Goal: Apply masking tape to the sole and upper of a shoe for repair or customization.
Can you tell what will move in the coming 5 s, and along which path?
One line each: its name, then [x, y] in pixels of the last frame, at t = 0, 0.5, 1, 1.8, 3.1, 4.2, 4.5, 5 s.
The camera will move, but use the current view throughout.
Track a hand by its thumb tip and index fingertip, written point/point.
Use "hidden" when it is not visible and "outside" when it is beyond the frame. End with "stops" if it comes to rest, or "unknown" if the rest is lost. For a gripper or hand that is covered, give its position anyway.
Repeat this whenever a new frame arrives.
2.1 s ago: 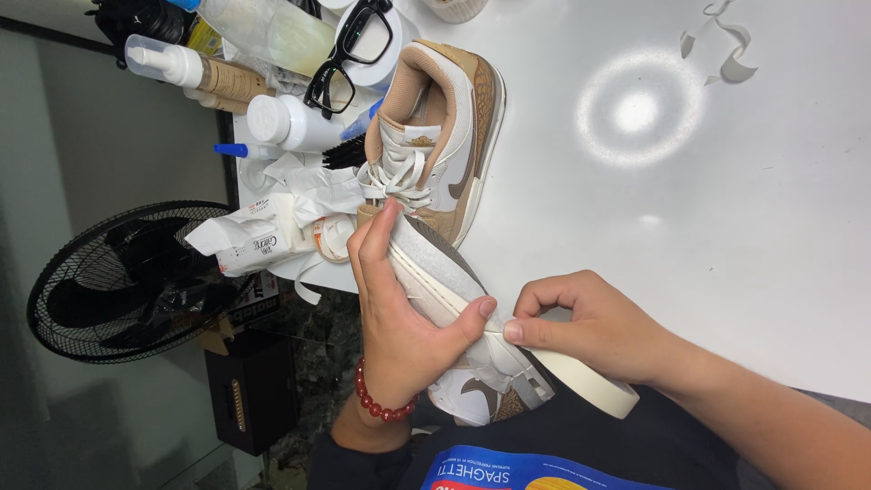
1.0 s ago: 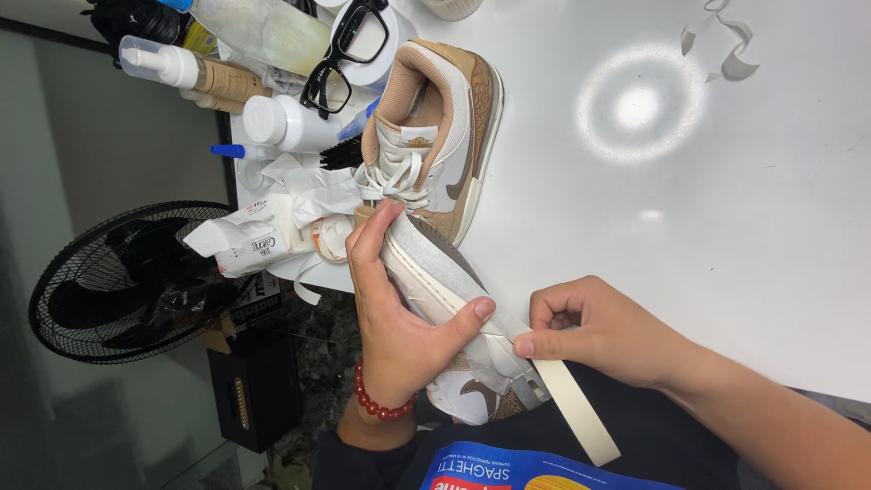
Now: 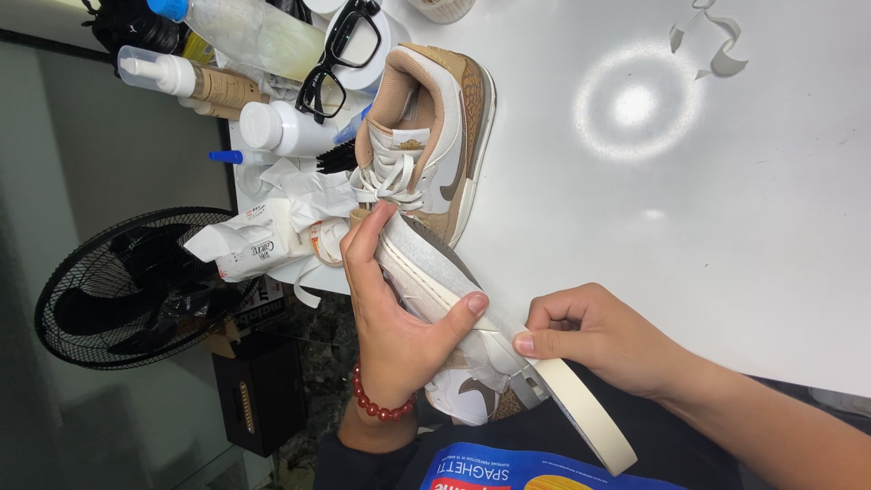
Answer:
roll of masking tape: [584, 415] [588, 400] [584, 408] [588, 395] [582, 385] [573, 373] stops
left hand: [483, 297]/[379, 209] [476, 291]/[394, 214] [496, 318]/[415, 213] [490, 306]/[408, 210] [501, 342]/[435, 234] [478, 299]/[420, 218] [464, 275]/[386, 197] [490, 285]/[418, 198]
right hand: [520, 340]/[544, 364] [520, 341]/[532, 347] [523, 362]/[539, 353] [528, 343]/[520, 353] [511, 348]/[520, 359] [509, 339]/[509, 333] [514, 331]/[503, 316] [510, 328]/[517, 326]

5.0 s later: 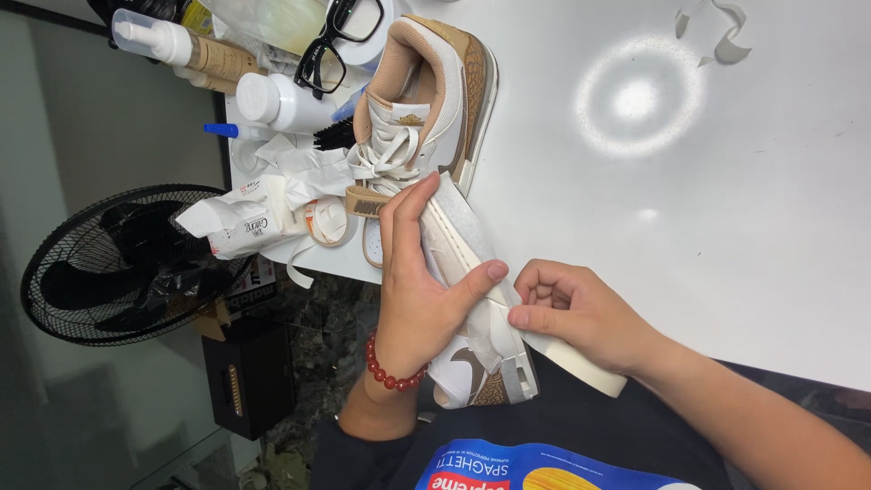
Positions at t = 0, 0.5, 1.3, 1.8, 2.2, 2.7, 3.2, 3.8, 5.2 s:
white and tan sneaker with taped sole: [472, 291] [482, 287] [546, 315] [548, 307] [542, 302] stops
roll of masking tape: [577, 362] [624, 399] [677, 463] [645, 450] [659, 440] [652, 449] [671, 478] outside [691, 479]
left hand: [500, 267]/[433, 175] [506, 282]/[427, 149] [573, 331]/[543, 213] [569, 315]/[542, 208] [569, 310]/[541, 202] [577, 338]/[539, 202] [582, 347]/[543, 210] [585, 354]/[542, 213] [569, 339]/[549, 229]
right hand: [515, 314]/[521, 313] [529, 341]/[549, 336] [591, 387]/[601, 374] [596, 371]/[588, 347] [607, 361]/[583, 351] [672, 389]/[607, 387] [685, 425]/[626, 437] [637, 456]/[610, 380] [607, 366]/[622, 404]

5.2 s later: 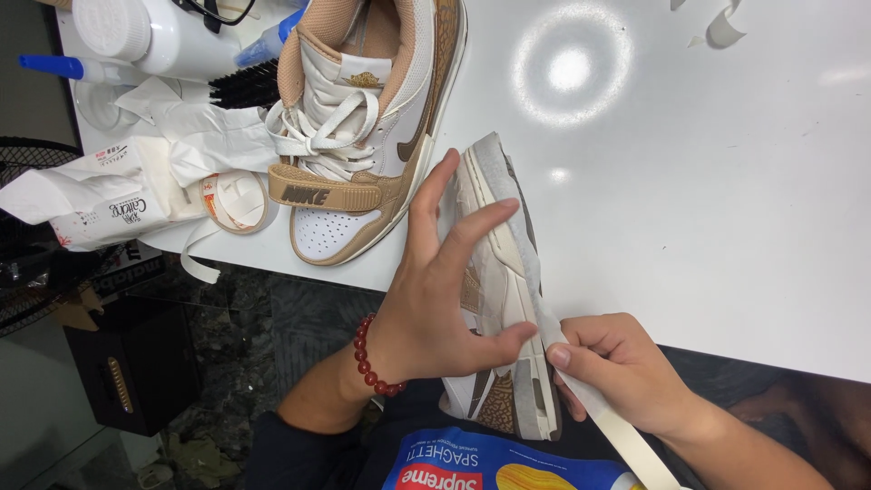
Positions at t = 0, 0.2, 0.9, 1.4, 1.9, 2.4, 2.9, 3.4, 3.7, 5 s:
roll of masking tape: [640, 456] [639, 449] [646, 451] [642, 447] [640, 450] [641, 444] [644, 454] [640, 441] [638, 434] [629, 450]
left hand: [528, 331]/[510, 206] [504, 289]/[531, 283] [510, 364]/[518, 347] [508, 340]/[540, 318] [506, 355]/[522, 345] [505, 354]/[532, 339] [499, 348]/[530, 338] [507, 355]/[539, 361] [508, 356]/[531, 355] [504, 362]/[522, 370]
right hand: [556, 348]/[570, 384] [562, 346]/[573, 385] [560, 350]/[566, 386] [558, 352]/[567, 388] [555, 354]/[561, 387] [555, 353]/[561, 386] [556, 359]/[573, 400] [549, 360]/[567, 398] [553, 365]/[565, 394] [550, 373]/[550, 396]

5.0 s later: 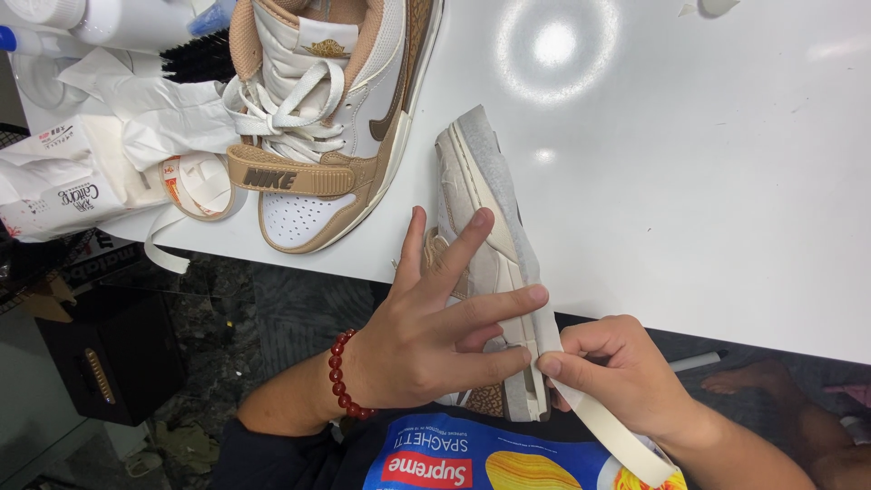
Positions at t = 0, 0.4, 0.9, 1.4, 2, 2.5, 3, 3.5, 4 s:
left hand: [501, 352]/[519, 362] [501, 348]/[533, 354] [512, 354]/[535, 340] [512, 357]/[536, 340] [509, 352]/[531, 360] [510, 357]/[521, 357] [511, 353]/[534, 352] [510, 357]/[537, 358] [499, 342]/[530, 353]
right hand: [547, 361]/[546, 384] [554, 364]/[549, 384] [554, 367]/[555, 390] [550, 365]/[552, 386] [543, 366]/[553, 394] [544, 375]/[560, 400] [543, 378]/[560, 402] [538, 366]/[564, 392] [553, 364]/[563, 382]

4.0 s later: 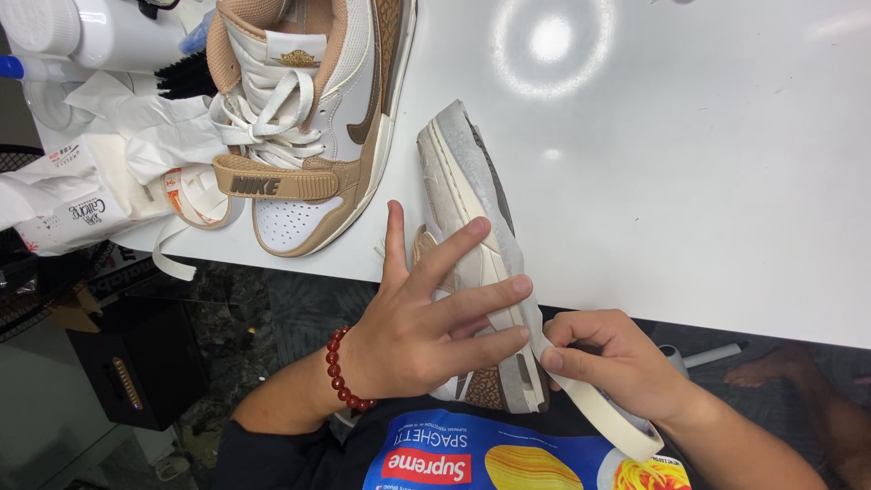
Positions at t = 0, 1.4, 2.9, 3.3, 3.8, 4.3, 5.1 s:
roll of masking tape: [612, 419] [630, 428] [612, 437] [616, 428] [608, 435] [608, 438] [614, 432]
left hand: [490, 334]/[520, 344] [507, 361]/[530, 345] [513, 368]/[521, 363] [511, 370]/[513, 365] [508, 363]/[518, 358] [514, 362]/[515, 354] [513, 353]/[530, 342]
right hand: [549, 356]/[560, 373] [545, 365]/[553, 387] [542, 380]/[550, 367] [540, 352]/[545, 359] [542, 356]/[555, 373] [539, 359]/[566, 376] [545, 366]/[565, 378]

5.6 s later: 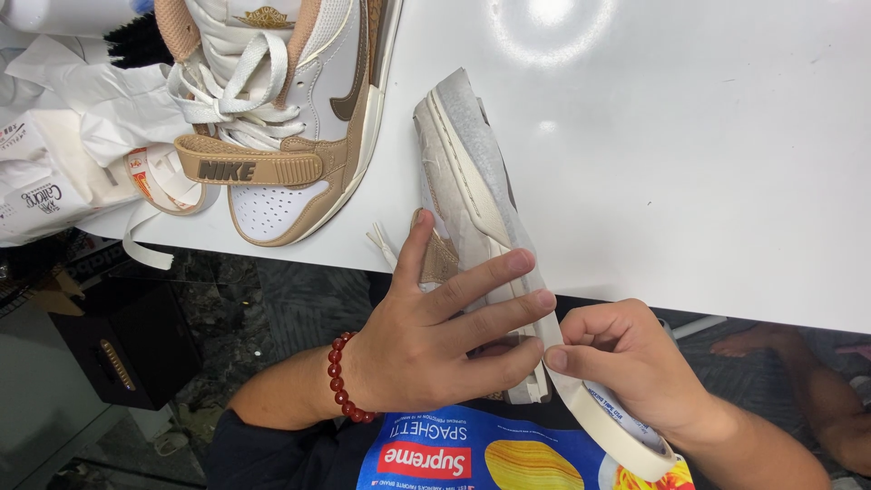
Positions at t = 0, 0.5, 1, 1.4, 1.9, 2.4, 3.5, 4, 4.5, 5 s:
right hand: [555, 356]/[562, 371] [549, 365]/[560, 369] [546, 350]/[557, 366] [545, 366]/[554, 367] [552, 367]/[556, 371] [551, 371]/[563, 375] [541, 377]/[547, 380] [551, 360]/[554, 368] [545, 367]/[560, 375] [537, 364]/[558, 379]

